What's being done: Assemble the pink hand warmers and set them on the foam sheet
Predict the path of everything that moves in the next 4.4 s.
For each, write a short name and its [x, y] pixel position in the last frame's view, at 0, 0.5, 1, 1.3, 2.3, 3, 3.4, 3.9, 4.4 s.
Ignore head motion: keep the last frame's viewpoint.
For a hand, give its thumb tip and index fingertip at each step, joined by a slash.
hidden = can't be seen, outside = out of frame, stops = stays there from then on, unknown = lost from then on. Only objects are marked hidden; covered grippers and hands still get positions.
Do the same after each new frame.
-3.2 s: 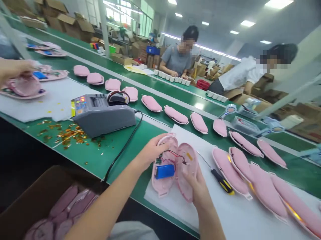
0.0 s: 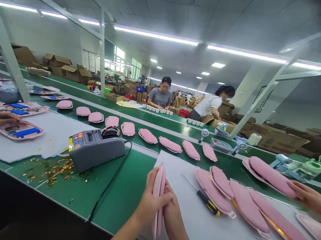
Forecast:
pink hand warmer: [159, 199] [161, 198] [163, 196] [170, 203] [166, 187] [168, 180] [169, 178] [166, 173] [170, 174]

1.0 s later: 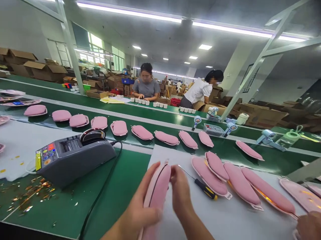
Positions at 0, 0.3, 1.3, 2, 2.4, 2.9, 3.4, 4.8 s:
pink hand warmer: [156, 203] [164, 213] [161, 186] [162, 176] [163, 175] [160, 170] [165, 171] [193, 139]
pink hand warmer: [167, 138] [167, 138] [167, 138] [167, 138] [167, 138] [167, 138] [167, 138] [172, 155]
left hand: [160, 217]/[161, 169] [171, 229]/[162, 180] [155, 187]/[160, 187] [156, 179]/[159, 175] [156, 175]/[159, 174] [149, 177]/[154, 173] [157, 157]/[154, 171] [175, 139]/[172, 145]

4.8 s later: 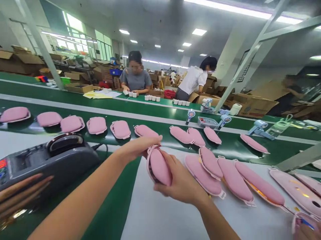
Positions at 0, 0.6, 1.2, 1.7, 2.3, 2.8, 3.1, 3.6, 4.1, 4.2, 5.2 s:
pink hand warmer: [159, 166] [152, 216] [152, 215] [155, 222] [156, 221] [156, 224] [157, 225] [158, 229] [155, 227] [156, 227] [155, 234]
left hand: [163, 143]/[161, 149] [144, 179]/[149, 187] [148, 179]/[152, 174] [149, 184]/[155, 177] [151, 186]/[158, 176] [155, 187]/[161, 177] [151, 188]/[155, 172] [152, 186]/[150, 168] [154, 179]/[155, 171] [154, 177]/[155, 174] [155, 189]/[160, 181]
right hand: [155, 184]/[158, 150] [170, 196]/[170, 186] [165, 215]/[161, 220] [153, 198]/[155, 200] [155, 200]/[158, 201] [156, 199]/[159, 203] [164, 177]/[163, 183] [162, 190]/[157, 188] [166, 196]/[162, 200] [165, 200]/[161, 204] [162, 206]/[163, 215]

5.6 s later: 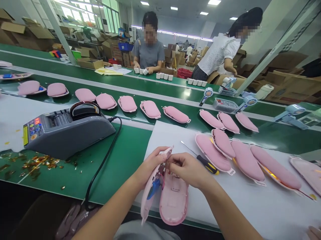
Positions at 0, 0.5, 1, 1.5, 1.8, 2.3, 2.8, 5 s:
pink hand warmer: [165, 188] [163, 186] [161, 184] [164, 184] [159, 177] [159, 177] [157, 181] [162, 195]
left hand: [167, 155]/[171, 151] [161, 149]/[165, 150] [158, 175]/[162, 158] [151, 161]/[158, 145] [152, 157]/[158, 154] [156, 159]/[162, 148] [156, 162]/[157, 153] [156, 193]/[176, 167]
right hand: [172, 168]/[172, 174] [171, 166]/[172, 160] [175, 172]/[177, 160] [169, 174]/[168, 156] [166, 169]/[165, 155] [162, 166]/[166, 149] [163, 170]/[165, 151] [183, 145]/[168, 173]

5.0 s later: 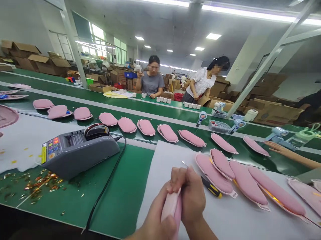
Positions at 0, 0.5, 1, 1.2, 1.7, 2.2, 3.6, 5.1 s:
pink hand warmer: [172, 210] [162, 213] [166, 182] [163, 183] [159, 179] [160, 181] [198, 130] [195, 144]
pink hand warmer: [168, 133] [168, 133] [168, 133] [168, 133] [168, 133] [168, 133] [182, 129] [170, 207]
left hand: [168, 205]/[182, 185] [175, 168]/[187, 188] [165, 194]/[172, 183] [161, 194]/[170, 181] [149, 184]/[155, 177] [152, 190]/[157, 186] [184, 128]/[179, 128] [160, 177]/[168, 190]
right hand: [187, 162]/[176, 188] [177, 160]/[177, 181] [171, 189]/[167, 178] [170, 193]/[164, 184] [175, 188]/[173, 178] [170, 192]/[168, 191] [200, 130]/[202, 131] [172, 214]/[162, 209]

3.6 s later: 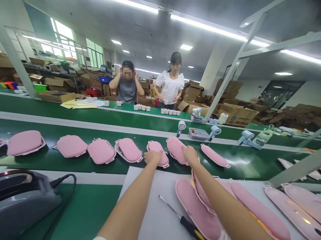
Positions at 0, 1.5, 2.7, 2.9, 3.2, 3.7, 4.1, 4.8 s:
pink hand warmer: [177, 150] outside stops
pink hand warmer: [157, 153] outside hidden hidden hidden hidden hidden outside
left hand: [162, 147]/[157, 146] outside outside outside outside outside outside outside
right hand: [180, 147]/[182, 147] outside outside outside outside outside outside outside

